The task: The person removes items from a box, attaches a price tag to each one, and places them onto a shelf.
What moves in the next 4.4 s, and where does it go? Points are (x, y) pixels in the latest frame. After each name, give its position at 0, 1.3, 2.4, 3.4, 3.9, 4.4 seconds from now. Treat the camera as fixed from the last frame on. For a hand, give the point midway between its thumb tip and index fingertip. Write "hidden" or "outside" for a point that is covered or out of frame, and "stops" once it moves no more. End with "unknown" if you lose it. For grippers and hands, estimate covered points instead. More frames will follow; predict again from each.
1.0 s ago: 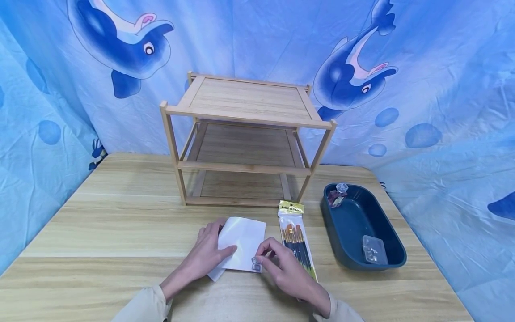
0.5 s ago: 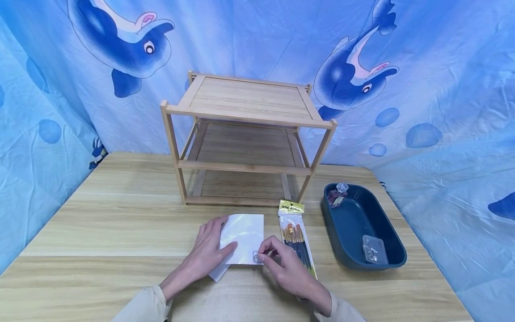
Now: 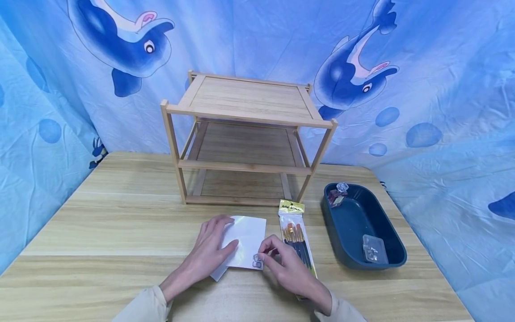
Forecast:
small price tag sticker: (257, 257) (260, 248) (269, 246) (286, 241) (290, 240) (293, 240)
left hand: (230, 234) (249, 250) (259, 252) (275, 247) (280, 246) (284, 246)
right hand: (254, 257) (258, 253) (270, 251) (287, 246) (292, 245) (296, 245)

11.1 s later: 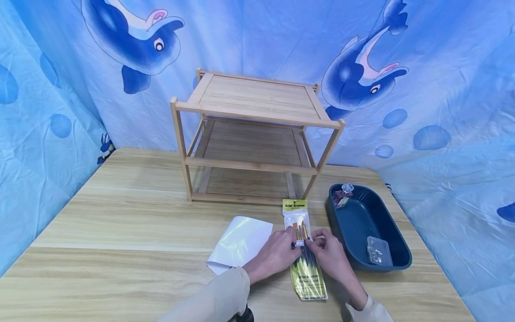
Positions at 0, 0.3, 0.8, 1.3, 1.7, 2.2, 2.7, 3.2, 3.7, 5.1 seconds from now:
small price tag sticker: (299, 242) (300, 242) (301, 240) (300, 239) (300, 239) (301, 237) (302, 238) (301, 239) (302, 238) (308, 223)
pack of artist brushes: (303, 246) (303, 246) (303, 245) (303, 244) (303, 243) (303, 242) (304, 243) (304, 243) (304, 243) (309, 229)
left hand: (292, 250) (294, 248) (292, 235) (258, 205) (218, 190) (182, 174) (172, 161) (175, 156) stops
right hand: (305, 243) (306, 241) (307, 239) (308, 238) (308, 238) (308, 237) (309, 238) (308, 239) (308, 239) (317, 225)

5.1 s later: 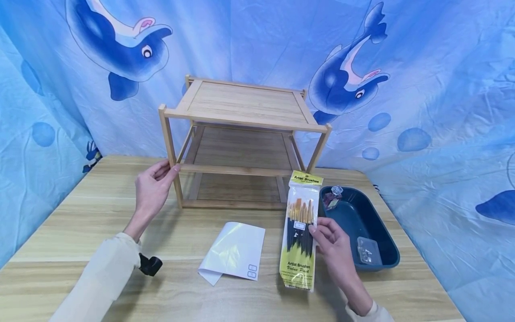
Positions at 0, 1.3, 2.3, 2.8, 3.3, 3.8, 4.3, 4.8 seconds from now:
small price tag sticker: (299, 225) (306, 199) (303, 177) (302, 174) (300, 161) (295, 145) (289, 131) (287, 118)
pack of artist brushes: (300, 231) (306, 204) (304, 183) (303, 178) (300, 164) (296, 148) (290, 135) (288, 122)
right hand: (308, 226) (316, 199) (314, 178) (313, 175) (312, 161) (308, 145) (302, 131) (299, 119)

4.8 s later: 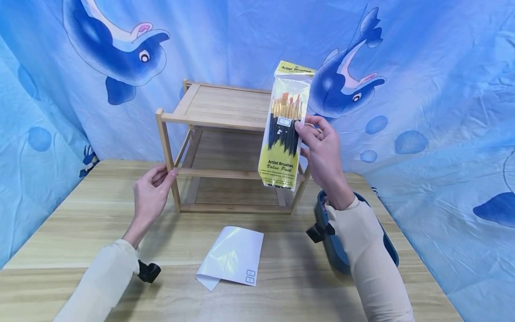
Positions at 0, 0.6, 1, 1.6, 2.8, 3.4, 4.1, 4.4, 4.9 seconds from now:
small price tag sticker: (284, 122) (278, 106) (274, 96) (270, 87) (261, 90) (257, 90) (254, 94) (252, 101) (254, 99)
pack of artist brushes: (285, 125) (279, 112) (276, 103) (272, 93) (262, 98) (259, 97) (256, 101) (256, 107) (256, 108)
right hand: (296, 122) (289, 107) (285, 97) (281, 86) (267, 89) (263, 89) (259, 94) (256, 101) (259, 101)

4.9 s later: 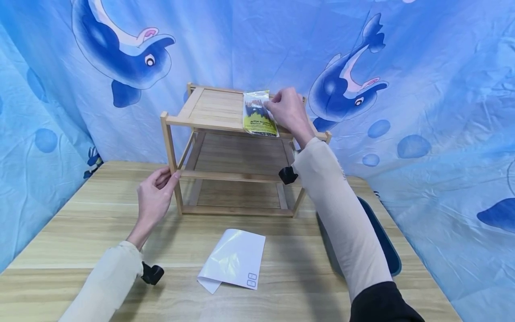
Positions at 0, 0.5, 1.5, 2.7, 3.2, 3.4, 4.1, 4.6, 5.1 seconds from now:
left hand: (170, 169) (170, 169) (169, 169) (181, 182) (218, 204) (231, 209) (266, 228) (287, 238) (306, 250)
right hand: (262, 104) (273, 99) (324, 156) (344, 189) (345, 193) (347, 194) (349, 194) (348, 194) (343, 196)

